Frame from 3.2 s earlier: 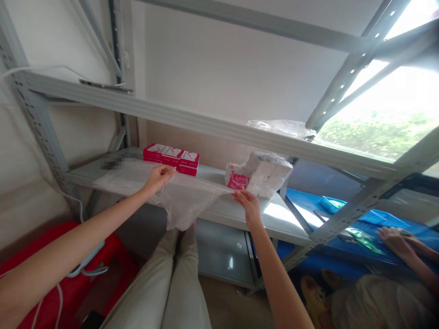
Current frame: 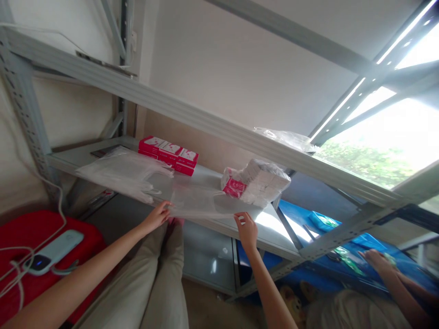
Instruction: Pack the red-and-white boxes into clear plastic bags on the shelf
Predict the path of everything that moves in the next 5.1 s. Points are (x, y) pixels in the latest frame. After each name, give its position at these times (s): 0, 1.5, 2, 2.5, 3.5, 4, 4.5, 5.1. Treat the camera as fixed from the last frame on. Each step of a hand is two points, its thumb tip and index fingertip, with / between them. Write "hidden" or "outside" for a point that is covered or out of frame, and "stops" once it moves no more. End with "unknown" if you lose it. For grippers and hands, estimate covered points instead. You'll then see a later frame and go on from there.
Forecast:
clear plastic bag: (198, 201) (195, 210) (159, 177) (127, 175) (121, 169) stops
clear plastic bag: (233, 180) (233, 180) (233, 180) (233, 180) (236, 181) (233, 182) (228, 179) (198, 194)
red-and-white box: (233, 185) (233, 185) (233, 185) (233, 185) (233, 185) (230, 181) (226, 178) (200, 199)
left hand: (172, 211)/(173, 207) (180, 217)/(180, 223) (130, 182)/(136, 187) (97, 178)/(82, 182) (124, 177)/(104, 178) unknown

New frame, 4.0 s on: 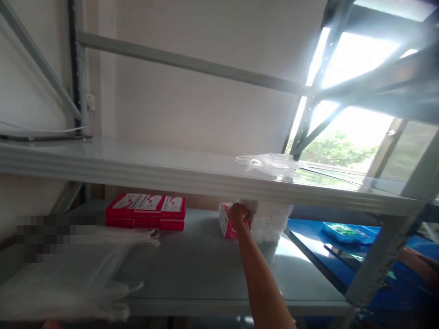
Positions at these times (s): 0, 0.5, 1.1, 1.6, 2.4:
clear plastic bag: (232, 218) (226, 217) (197, 257) (201, 252) (199, 279)
red-and-white box: (229, 222) (224, 222) (199, 270) stops
right hand: (234, 208)/(236, 208) (231, 207)/(227, 208) (222, 251)/(219, 251) (215, 279)/(207, 263) (234, 288)/(230, 283)

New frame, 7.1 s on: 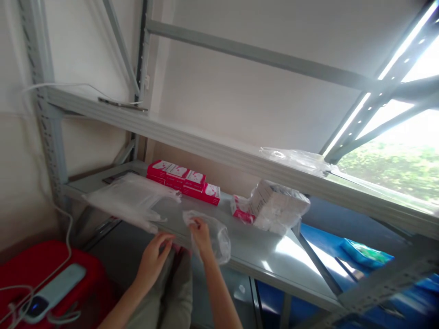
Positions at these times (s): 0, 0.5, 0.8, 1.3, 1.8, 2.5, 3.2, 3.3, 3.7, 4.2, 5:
clear plastic bag: (211, 236) (207, 254) (191, 261) (192, 244) (195, 237) (202, 226) (203, 224) (201, 226) (200, 231) (206, 237) (207, 242)
left hand: (172, 240)/(177, 238) (204, 243)/(204, 230) (195, 231)/(199, 226) (180, 216)/(182, 215) (171, 210)/(169, 211) (178, 195)/(177, 200) (187, 237)/(189, 249) (194, 235)/(192, 248) (184, 235)/(183, 240) (181, 259)/(178, 266) (181, 260)/(180, 263)

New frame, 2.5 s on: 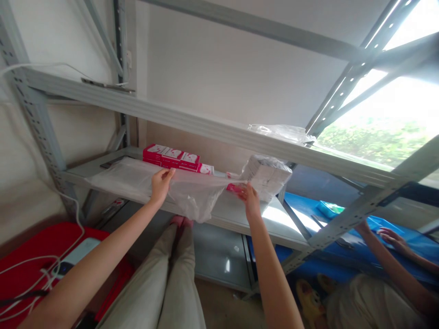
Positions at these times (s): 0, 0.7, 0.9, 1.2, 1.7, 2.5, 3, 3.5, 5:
clear plastic bag: (198, 194) (199, 194) (198, 195) (197, 199) (202, 205) (203, 210) (199, 213) (204, 216) (130, 180)
left hand: (175, 170)/(174, 175) (186, 204)/(188, 215) (192, 202)/(190, 213) (183, 202)/(182, 208) (182, 221)/(181, 227) stops
right hand: (248, 183)/(239, 184) (209, 200)/(204, 200) (209, 202)/(203, 203) (209, 215)/(205, 207) (237, 215)/(232, 212) (242, 229)/(237, 221) (198, 194)/(198, 187) (205, 194)/(203, 193) (141, 158)/(141, 160)

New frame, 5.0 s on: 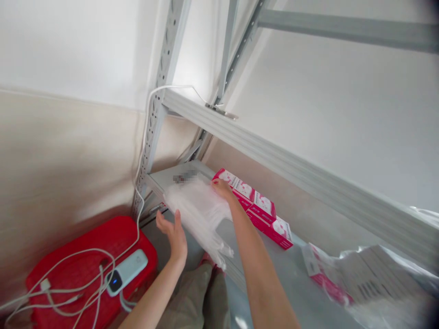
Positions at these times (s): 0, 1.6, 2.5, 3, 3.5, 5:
clear plastic bag: (326, 272) (320, 264) (282, 289) (300, 289) (299, 301) (289, 318)
red-and-white box: (324, 278) (313, 266) (280, 296) (292, 301) (296, 309) (299, 309)
left hand: (177, 210)/(161, 209) (257, 282)/(256, 266) (291, 285)/(294, 286) (283, 273)/(279, 255) outside (258, 321)/(270, 310)
right hand: (212, 184)/(211, 186) (342, 270)/(334, 264) (303, 292)/(296, 287) outside outside outside

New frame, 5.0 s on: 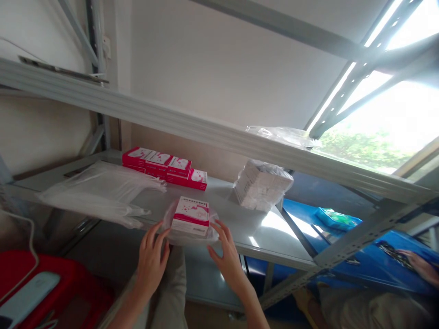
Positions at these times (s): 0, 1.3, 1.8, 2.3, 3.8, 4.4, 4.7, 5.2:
clear plastic bag: (191, 227) (197, 214) stops
red-and-white box: (191, 217) (209, 174) (202, 171) stops
left hand: (164, 242)/(171, 230) (210, 183)/(210, 165) (192, 175)/(198, 168) (190, 179)/(195, 170) (190, 179)/(197, 167) stops

